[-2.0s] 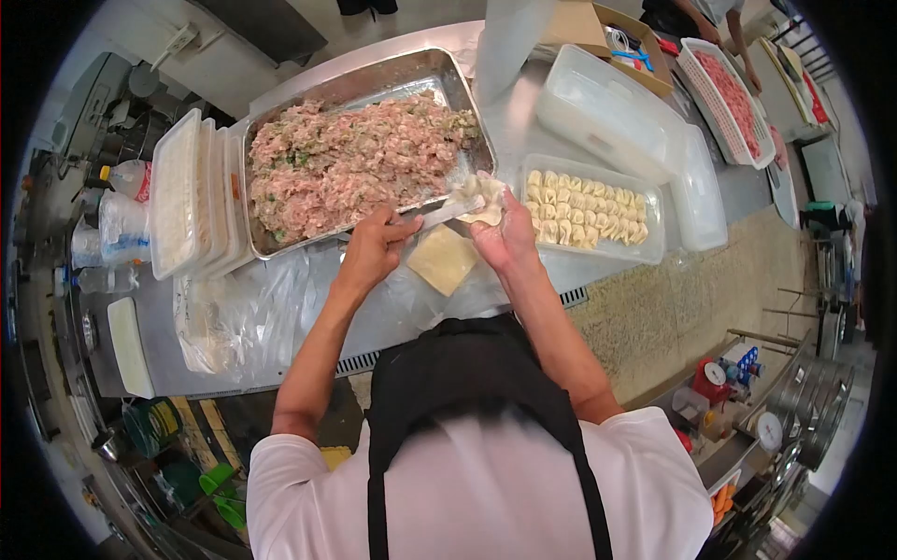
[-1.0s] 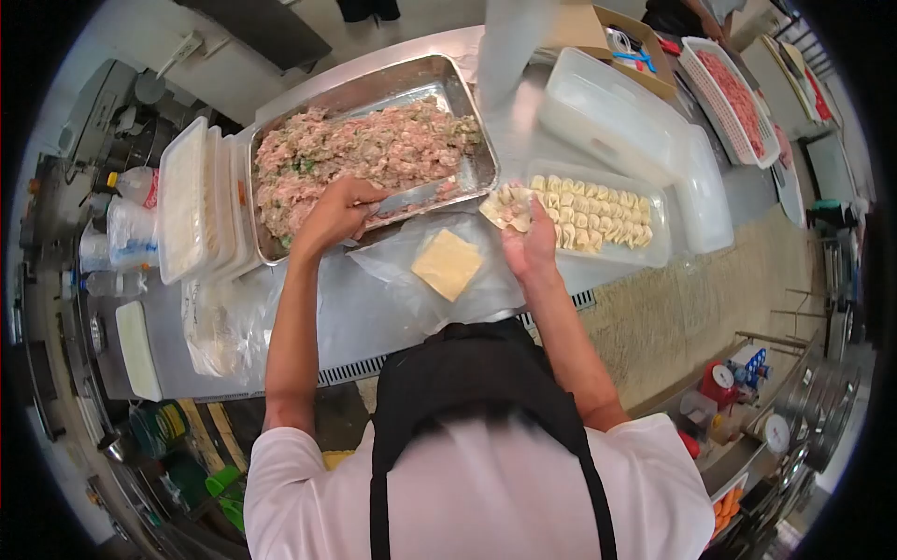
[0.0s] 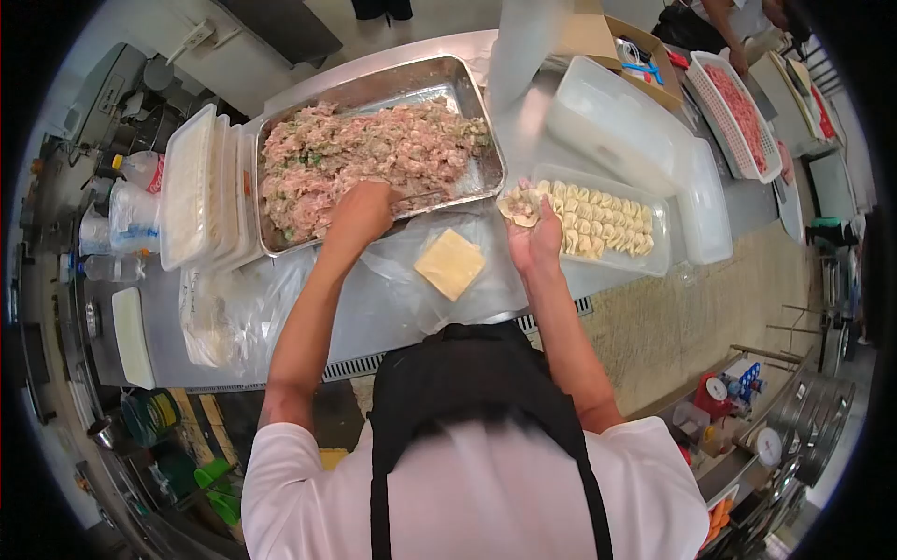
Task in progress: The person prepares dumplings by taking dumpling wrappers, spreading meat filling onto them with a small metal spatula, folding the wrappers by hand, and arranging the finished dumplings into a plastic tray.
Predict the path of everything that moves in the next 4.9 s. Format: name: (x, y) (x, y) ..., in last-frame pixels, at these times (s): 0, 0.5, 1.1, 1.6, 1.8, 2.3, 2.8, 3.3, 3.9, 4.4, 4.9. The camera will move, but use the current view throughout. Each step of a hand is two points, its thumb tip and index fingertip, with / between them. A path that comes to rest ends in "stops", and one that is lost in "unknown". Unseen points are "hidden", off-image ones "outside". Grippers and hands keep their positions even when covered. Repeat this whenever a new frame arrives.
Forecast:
small metal spatula: (413, 200) (457, 205) (463, 215) (439, 208) (430, 202) (423, 201) (374, 202) (371, 201) (392, 209) (431, 225) (408, 214)
dumpling wrapper with meat filling: (523, 203) (508, 208) (503, 195) (562, 212) (624, 226) (608, 248) stops
dumpling wrapper with meat filling: hidden hidden hidden hidden hidden hidden (447, 261) (438, 261) (503, 238) (474, 203) (505, 208)
left hand: (382, 212)/(399, 196) (410, 233)/(436, 209) (429, 243)/(445, 223) (394, 245)/(412, 219) (386, 243)/(400, 215) (381, 240)/(393, 215) (356, 239)/(355, 212) (345, 219)/(356, 210) (366, 216)/(380, 206) (397, 246)/(413, 230) (363, 242)/(383, 221)
right hand: (545, 195)/(525, 181) (536, 194)/(509, 180) (525, 211)/(503, 176) (554, 213)/(551, 217) (628, 218)/(621, 227) (611, 253)/(622, 238) (487, 263)/(487, 248) (447, 252)/(453, 250) (527, 220)/(505, 217) (492, 188)/(467, 176) (527, 196)/(505, 183)

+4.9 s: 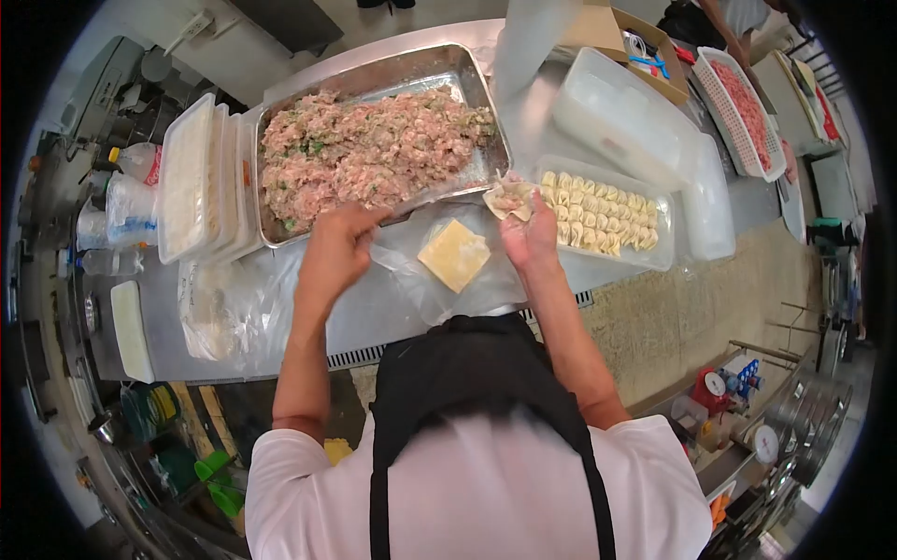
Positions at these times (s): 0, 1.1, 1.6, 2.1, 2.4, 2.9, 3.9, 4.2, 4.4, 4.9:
small metal spatula: (413, 204) (460, 195) (473, 210) (466, 210) (443, 192) (425, 184) (390, 199) (376, 188) (382, 197) (401, 194)
dumpling wrapper with meat filling: (512, 199) (510, 196) (514, 192) (553, 218) (639, 229) (623, 244) stops
dumpling wrapper with meat filling: (454, 255) (454, 255) (454, 255) (454, 255) (454, 255) (454, 255) (447, 248) (445, 252) (446, 253) (526, 228)
left hand: (367, 233)/(388, 212) (434, 213)/(456, 198) (440, 231)/(460, 215) (423, 243)/(444, 223) (397, 228)/(411, 203) (380, 226)/(393, 199) (361, 216)/(376, 201) (344, 202)/(355, 190) (356, 214)/(374, 201) (377, 198)/(387, 194)
right hand: (534, 188)/(511, 174) (539, 186)/(516, 171) (540, 192)/(518, 169) (542, 211)/(541, 215) (637, 221)/(642, 230) (622, 247)/(638, 226) (437, 265)/(444, 259) (441, 260)/(447, 255) (455, 248)/(457, 245) (557, 208)/(527, 200)

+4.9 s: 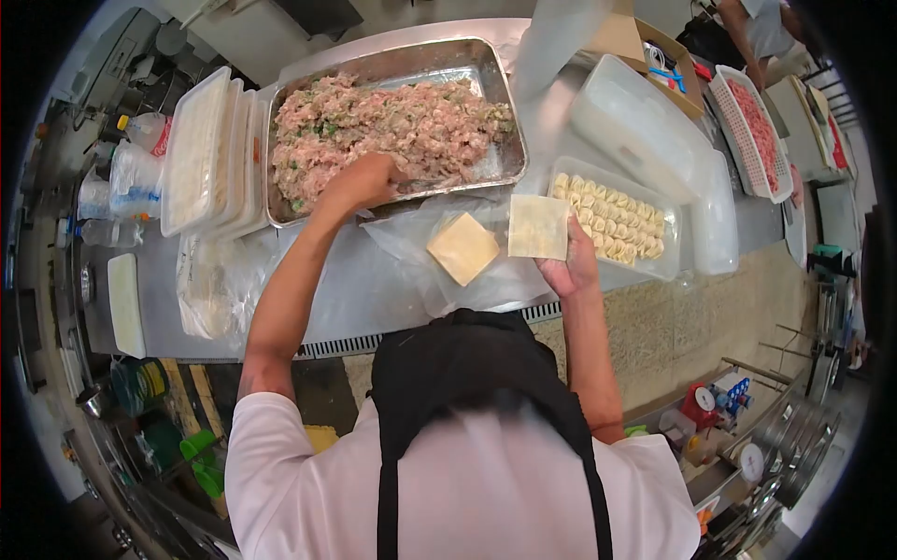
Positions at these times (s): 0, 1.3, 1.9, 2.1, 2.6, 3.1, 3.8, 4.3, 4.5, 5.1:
small metal spatula: (415, 182) (394, 192) (381, 193) (450, 191) (485, 211) (482, 231) (447, 187) (432, 187) (409, 186) (339, 192)
dumpling wrapper with meat filling: (538, 227) (551, 200) (527, 206) (513, 200) (525, 191) (529, 218) (651, 253) (640, 258) stops
left hand: (390, 184)/(400, 181) (346, 206)/(375, 185) (344, 200)/(363, 189) (397, 213)/(420, 196) (446, 235)/(464, 220) (434, 251)/(457, 234) (398, 228)/(411, 202) (388, 227)/(397, 200) (381, 224)/(384, 196) (303, 204)/(315, 192)
right hand: (571, 209)/(541, 199) (577, 191)/(556, 175) (552, 192)/(532, 179) (537, 187)/(512, 172) (543, 183)/(521, 165) (516, 214)/(521, 202) (644, 256)/(659, 243) (637, 254)/(653, 240) (551, 243)/(557, 230) (447, 253)/(454, 250)

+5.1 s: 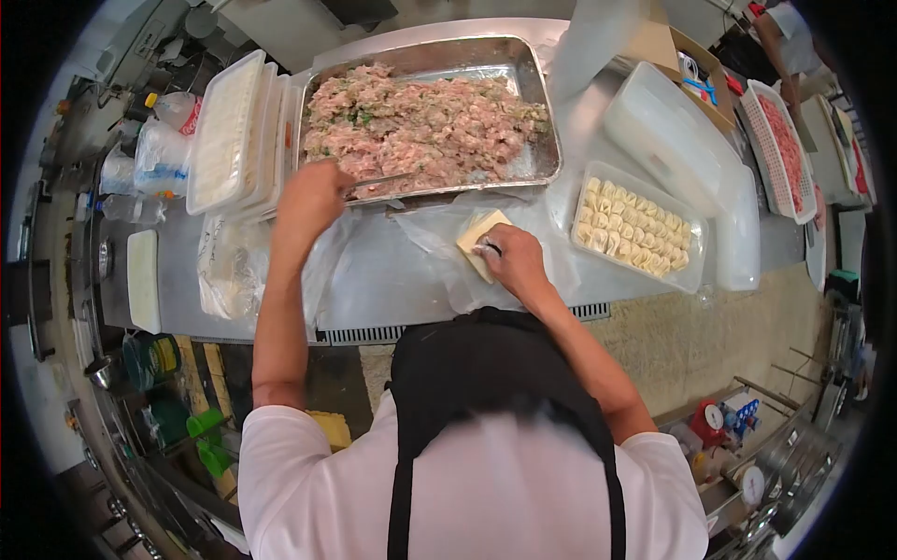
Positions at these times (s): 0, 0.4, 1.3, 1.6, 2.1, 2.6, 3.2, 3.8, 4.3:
small metal spatula: (373, 181) (391, 182) (452, 192) (506, 210) (497, 215) (426, 183) (485, 186) (520, 218) (518, 231)
dumpling wrapper with meat filling: (484, 241) (484, 240) (536, 222) (528, 212) (558, 212) (580, 214) (555, 208) (573, 207) (564, 211)
left hand: (336, 191)/(348, 179) (365, 188)/(376, 184) (429, 208)/(441, 197) (475, 233)/(486, 213) (442, 234)/(469, 216) (398, 178)/(399, 177) (435, 206)/(459, 192) (476, 239)/(496, 223) (480, 250)/(499, 233)
right hand: (477, 249)/(485, 247) (480, 250)/(485, 246) (576, 208)/(546, 198) (566, 200)/(537, 186) (586, 202)/(565, 187) (595, 209)/(584, 194) (582, 196)/(560, 179) (594, 199)/(572, 182) (547, 232)/(556, 196)

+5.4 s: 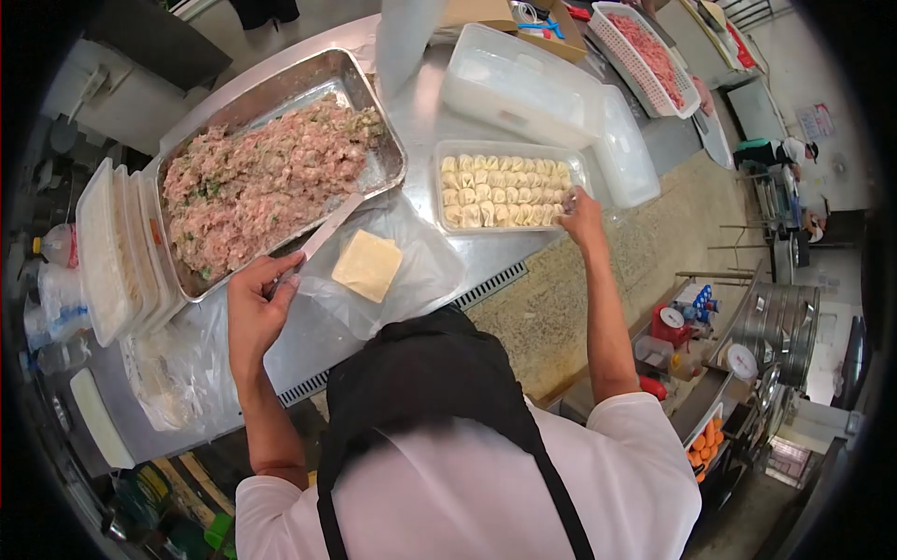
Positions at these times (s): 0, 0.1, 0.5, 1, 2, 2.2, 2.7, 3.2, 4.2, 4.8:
small metal spatula: (327, 230) (319, 228) (269, 231) (294, 215) (337, 211) (355, 229) (376, 221) (380, 248) (318, 227) (260, 259)
dumpling wrapper with meat filling: (367, 265) (367, 265) (354, 262) (374, 252) (400, 208) (399, 193) (418, 192) (408, 220) (570, 209) (572, 215)
left hand: (296, 282)/(298, 255) (290, 283)/(291, 255) (257, 278)/(251, 251) (270, 224)/(271, 217) (312, 242)/(324, 223) (326, 262)/(339, 239) (346, 262)/(360, 238) (346, 289)/(362, 261) (292, 282)/(295, 249) (246, 267)/(248, 257)
right hand: (563, 216)/(570, 197) (561, 215)/(571, 198) (353, 285)/(353, 273) (382, 236)/(382, 234) (427, 187)/(399, 178) (420, 177)/(394, 168) (434, 176)/(410, 167) (407, 227)/(405, 193) (576, 213)/(579, 202) (443, 225)/(445, 207)

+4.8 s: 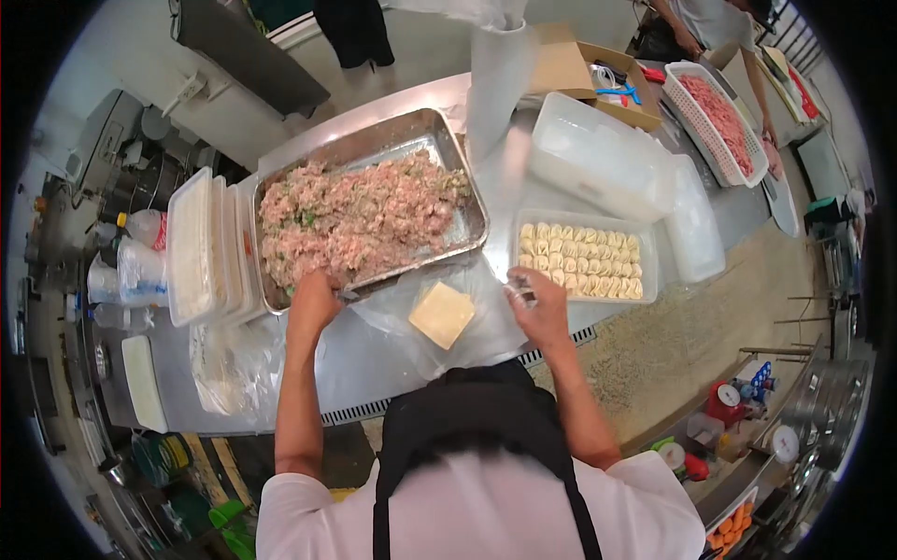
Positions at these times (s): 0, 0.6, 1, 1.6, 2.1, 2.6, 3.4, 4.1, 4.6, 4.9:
small metal spatula: (345, 290) hidden hidden hidden (327, 297) stops
translucent plastic sheet: (469, 11) outside outside outside outside outside (531, 8) (691, 10) (638, 185) (538, 293)
left hand: (331, 295)/(335, 287) outside outside (597, 4)/outside (417, 15)/outside outside (510, 9)/outside (507, 25)/(519, 23) (583, 106)/(598, 63) (546, 295)/(556, 276)
right hand: (514, 289)/(517, 274) (523, 305)/(527, 292) (558, 307)/(563, 296) (484, 24)/outside (507, 10)/(508, 2) (497, 19)/(489, 9) (520, 8)/(519, 7) (743, 28)/(743, 16) (644, 182)/(641, 170) (563, 309)/(556, 286)

